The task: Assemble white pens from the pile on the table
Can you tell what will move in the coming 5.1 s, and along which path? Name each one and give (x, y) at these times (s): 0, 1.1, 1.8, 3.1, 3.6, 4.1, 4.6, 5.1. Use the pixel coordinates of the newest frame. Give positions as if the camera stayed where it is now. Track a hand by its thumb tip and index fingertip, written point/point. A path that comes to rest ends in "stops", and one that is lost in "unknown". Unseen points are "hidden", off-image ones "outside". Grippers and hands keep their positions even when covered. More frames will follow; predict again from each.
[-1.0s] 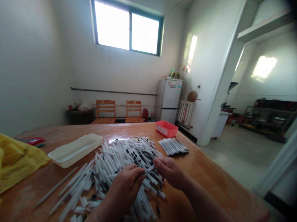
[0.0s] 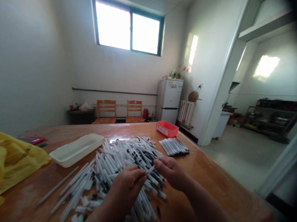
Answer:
white pen: (150, 171) (127, 163) (126, 164) (121, 161) (120, 161) (122, 161) (127, 163) (133, 168)
left hand: (145, 177)/(148, 182) (130, 158)/(129, 158) (127, 158)/(125, 158) (124, 156)/(120, 157) (122, 156)/(119, 157) (123, 156)/(120, 157) (128, 157)/(126, 160) (131, 160)/(130, 163)
right hand: (156, 162)/(162, 171) (171, 182)/(165, 179) (167, 186)/(163, 181) (158, 174)/(155, 173) (156, 184)/(155, 178) (156, 179)/(157, 178) (148, 178)/(149, 178) (142, 175)/(145, 175)

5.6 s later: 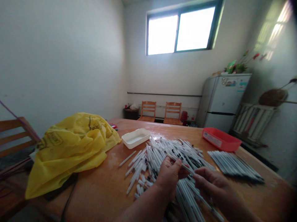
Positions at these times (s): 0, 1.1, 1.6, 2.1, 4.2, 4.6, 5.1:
white pen: (184, 166) (191, 171) (193, 172) (192, 173) (187, 165) (180, 165) (181, 171)
yellow plastic bag: (76, 148) (76, 148) (78, 145) (81, 143) (142, 133) stops
left hand: (182, 159)/(179, 162) (98, 154)/(91, 153) unknown
right hand: (193, 176)/(193, 178) (198, 179)/(195, 178) (201, 181)/(197, 177) (200, 181)/(197, 177) (201, 174)/(200, 177) (198, 179)/(197, 179) (197, 181)/(197, 183)

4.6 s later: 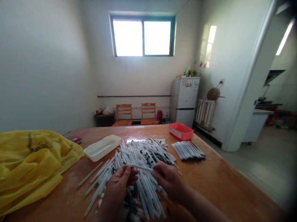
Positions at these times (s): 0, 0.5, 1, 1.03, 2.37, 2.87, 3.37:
white pen: (141, 167) (142, 172) (162, 155) (165, 154) hidden hidden hidden
yellow plastic bag: (33, 163) (33, 163) (33, 163) (33, 163) (33, 163) outside hidden
left hand: (131, 167)/(134, 168) (130, 169)/(132, 170) (123, 167)/(123, 164) (123, 167)/(122, 164) outside outside unknown
right hand: (155, 175)/(155, 176) (155, 177)/(156, 179) (167, 159)/(168, 161) (170, 156)/(170, 158) unknown

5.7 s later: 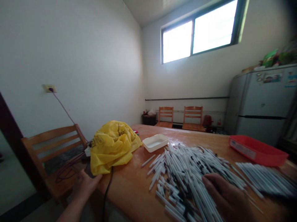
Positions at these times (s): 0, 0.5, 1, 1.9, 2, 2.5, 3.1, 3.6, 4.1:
black smartphone: (90, 170) (89, 178) (87, 191) (120, 187) (122, 187) (127, 186) (128, 186) stops
right hand: (205, 184)/(204, 183) (201, 184)/(200, 184) (170, 185)/(168, 190) (131, 171)/(127, 176) (131, 172)/(128, 175) (135, 170)/(131, 173) (130, 181)/(129, 176) (131, 184)/(127, 176) (127, 193)/(129, 176)

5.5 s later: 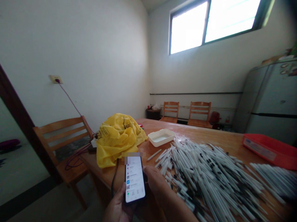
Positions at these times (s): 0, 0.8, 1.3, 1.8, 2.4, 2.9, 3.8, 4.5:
black smartphone: (135, 179) (130, 169) (131, 169) (131, 170) (131, 170) (130, 170) (132, 171) (134, 171)
left hand: (131, 185)/(130, 175) (125, 173)/(124, 163) (125, 174)/(122, 162) (125, 174)/(124, 163) (123, 175)/(122, 165) (124, 175)/(122, 165) (127, 176)/(124, 164) (128, 175)/(127, 164)
right hand: (144, 168)/(141, 177) (140, 183)/(132, 180) (137, 187)/(131, 181) (134, 186)/(132, 179) (137, 188)/(132, 183) (139, 186)/(133, 182) (140, 172)/(140, 168) (141, 177)/(135, 173)

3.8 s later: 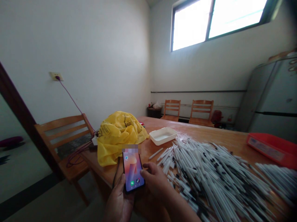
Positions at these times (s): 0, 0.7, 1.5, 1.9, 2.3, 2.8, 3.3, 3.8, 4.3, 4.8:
black smartphone: (133, 170) (135, 170) (144, 172) (145, 172) (141, 172) (138, 171) (137, 173) stops
left hand: (128, 175)/(125, 163) (129, 174)/(128, 163) (137, 181)/(136, 173) (130, 179)/(132, 170) (136, 176)/(136, 166) (133, 174)/(136, 168) (132, 180)/(133, 172) (132, 174)/(134, 166) (132, 171)/(134, 163) (132, 172)/(134, 166)
right hand: (141, 171)/(141, 167) (142, 176)/(136, 172) (144, 160)/(145, 154) (146, 158)/(147, 156) (148, 159)/(146, 165) (147, 168)/(146, 173) (146, 169)/(140, 171) (145, 170)/(138, 168) (144, 170)/(136, 169) (145, 168)/(139, 167)

